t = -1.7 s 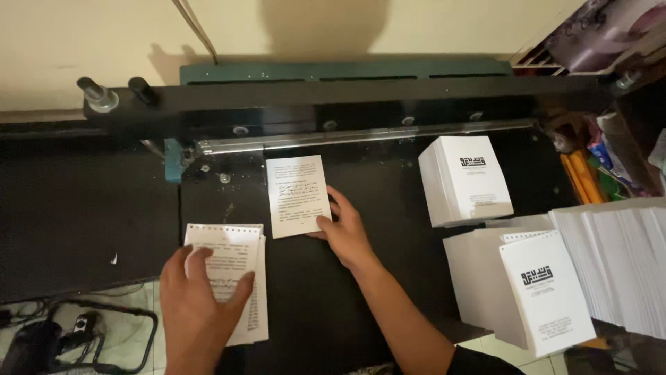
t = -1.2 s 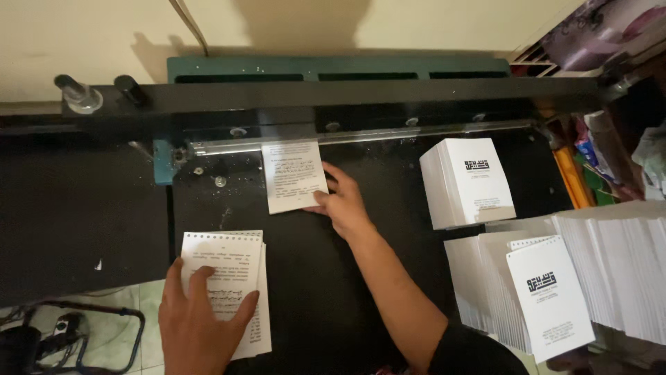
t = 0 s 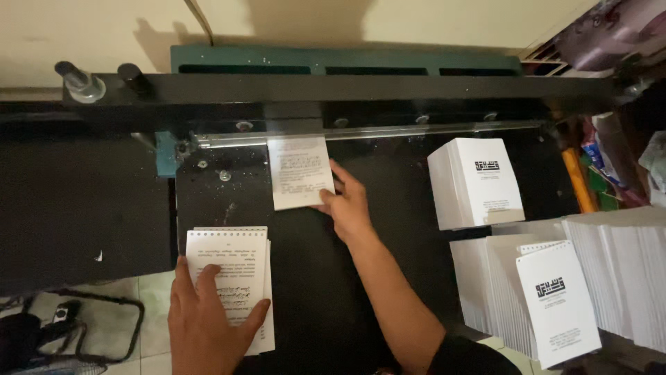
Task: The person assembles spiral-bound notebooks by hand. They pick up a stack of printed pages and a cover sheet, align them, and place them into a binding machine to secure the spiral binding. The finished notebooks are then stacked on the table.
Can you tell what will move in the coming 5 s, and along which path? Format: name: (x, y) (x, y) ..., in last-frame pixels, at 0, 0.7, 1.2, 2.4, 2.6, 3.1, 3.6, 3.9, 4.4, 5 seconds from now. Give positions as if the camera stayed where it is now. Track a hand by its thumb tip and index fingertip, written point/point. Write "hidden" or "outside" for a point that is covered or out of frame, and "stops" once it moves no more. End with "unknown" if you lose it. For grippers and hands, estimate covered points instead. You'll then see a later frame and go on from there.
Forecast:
bundle of printed pages with blank back: (301, 172) (300, 172) (300, 172) (334, 203) (354, 235) (303, 307) (237, 279) stops
left hand: (264, 307)/(215, 275) (263, 308)/(213, 273) (260, 306)/(212, 272) (290, 293)/(268, 258) (322, 316)/(319, 265) outside/(324, 254) (290, 305)/(208, 283) (278, 286)/(218, 286) (449, 216)/(434, 194) (492, 199)/(470, 179)
right hand: (321, 198)/(331, 168) (322, 199)/(328, 165) (322, 199)/(329, 166) (366, 242)/(379, 207) (385, 265)/(397, 226) (340, 312)/(336, 262) (350, 273)/(341, 252) (399, 316)/(392, 294) (574, 223)/(563, 204) (526, 202)/(517, 203)

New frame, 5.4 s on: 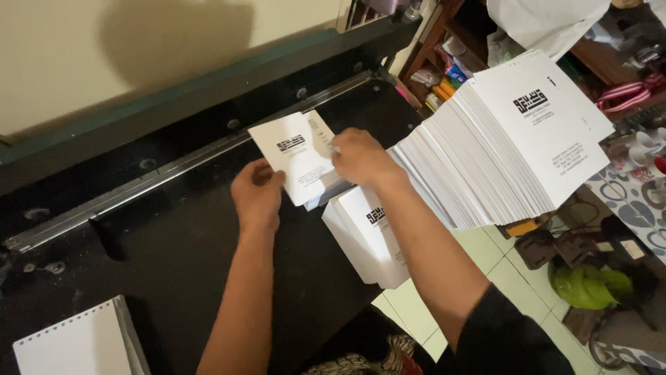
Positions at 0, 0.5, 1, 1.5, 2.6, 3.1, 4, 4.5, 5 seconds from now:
bundle of pages with black logo cover: (296, 156) (209, 232) (232, 252) (184, 248) (124, 230) (118, 232) (115, 231) (113, 233) (126, 254)
left hand: (286, 182)/(273, 167) (200, 262)/(190, 238) (239, 262)/(228, 257) (210, 267)/(204, 261) outside (99, 374)/(57, 370) (69, 374)/(14, 369) outside/(15, 371) outside
right hand: (338, 160)/(337, 154) (242, 254)/(266, 197) (252, 257)/(246, 249) (242, 267)/(239, 223) (169, 243)/(165, 211) (164, 242)/(166, 208) (163, 239)/(167, 204) (163, 238)/(165, 205) (187, 266)/(187, 224)

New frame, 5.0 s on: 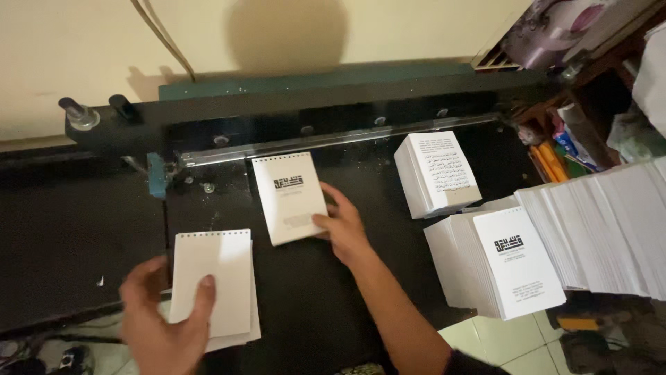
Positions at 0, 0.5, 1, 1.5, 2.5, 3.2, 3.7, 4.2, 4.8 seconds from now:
bundle of pages with black logo cover: (291, 197) (295, 278) (216, 276) (215, 286) stops
bundle of pages with dense Arabic text: (443, 170) (443, 170) (443, 170) (443, 170) (431, 169) (351, 208) (357, 227) (325, 201) (281, 194)
left hand: (207, 285)/(161, 267) (287, 329)/(299, 261) (266, 286)/(197, 280) (404, 199)/(391, 184) (423, 178)/(412, 168) (359, 232)/(353, 214) (365, 238)/(358, 232) (340, 218)/(338, 216) (220, 298)/(179, 274)
right hand: (315, 226)/(320, 191) (336, 297)/(332, 258) (361, 277)/(358, 265) (478, 193)/(465, 181) (467, 175)/(461, 172) (363, 236)/(364, 218) (366, 239)/(365, 228) (358, 235)/(362, 199) (302, 218)/(308, 193)

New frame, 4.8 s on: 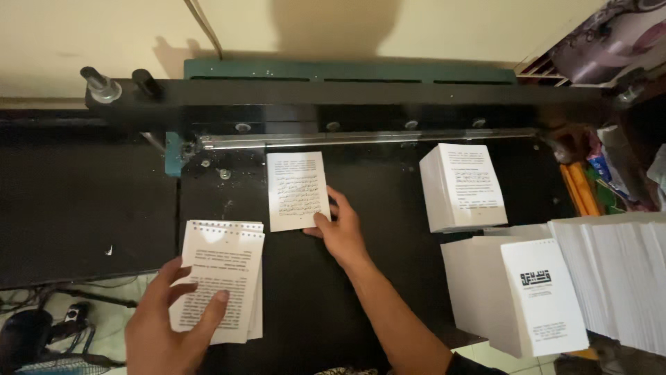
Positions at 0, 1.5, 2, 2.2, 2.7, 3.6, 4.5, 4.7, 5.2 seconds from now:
bundle of pages with dense Arabic text: (298, 191) (294, 175) (292, 175) (292, 176) (301, 191) (374, 293) (347, 256) stops
left hand: (224, 299)/(185, 266) (233, 301)/(204, 263) (229, 307)/(200, 277) (224, 308)/(193, 275) (239, 303)/(209, 268) (406, 340)/(379, 244) (330, 258)/(290, 224) (426, 219)/(411, 197) (473, 201)/(450, 182)
right hand: (317, 219)/(325, 193) (313, 195)/(322, 169) (313, 193)/(322, 168) (313, 194)/(320, 169) (324, 216)/(332, 184) (376, 289)/(361, 242) (511, 313)/(505, 302) (526, 211)/(530, 194) (501, 210)/(511, 199)

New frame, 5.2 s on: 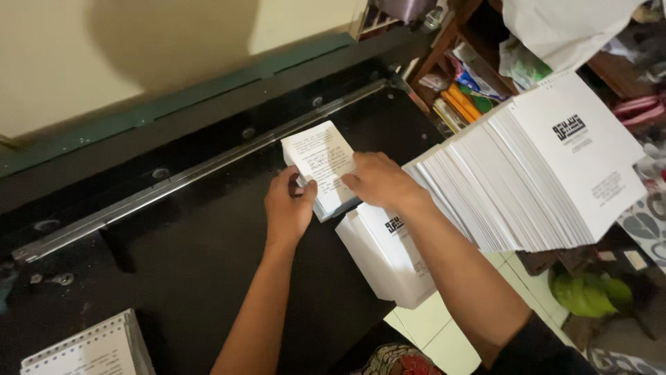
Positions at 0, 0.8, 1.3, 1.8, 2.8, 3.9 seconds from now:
bundle of printed text pages: (325, 165) (286, 166) (256, 267) (259, 268) (155, 259) (146, 238)
left hand: (316, 189)/(297, 177) (286, 194)/(273, 181) (242, 290)/(235, 284) (262, 286)/(255, 278) outside outside
right hand: (345, 185)/(358, 167) (337, 178)/(344, 153) (267, 284)/(270, 242) (273, 283)/(266, 270) (186, 274)/(184, 241) (179, 250)/(174, 217)

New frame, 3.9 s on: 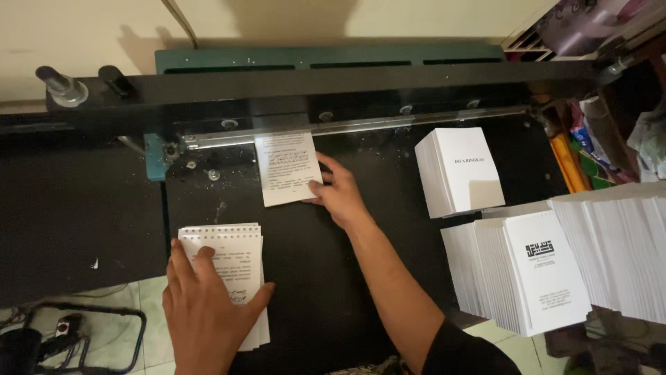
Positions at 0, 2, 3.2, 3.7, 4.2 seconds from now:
bundle of printed text pages: (288, 168) (216, 274) (222, 276) stops
left hand: (271, 291)/(207, 255) (252, 340)/(215, 302) (413, 267)/(395, 237) (398, 183)/(395, 154) (405, 169)/(421, 138)
right hand: (311, 190)/(314, 160) (331, 264)/(318, 231) (480, 149)/(505, 146) (430, 237)/(453, 221) (405, 238)/(445, 222)

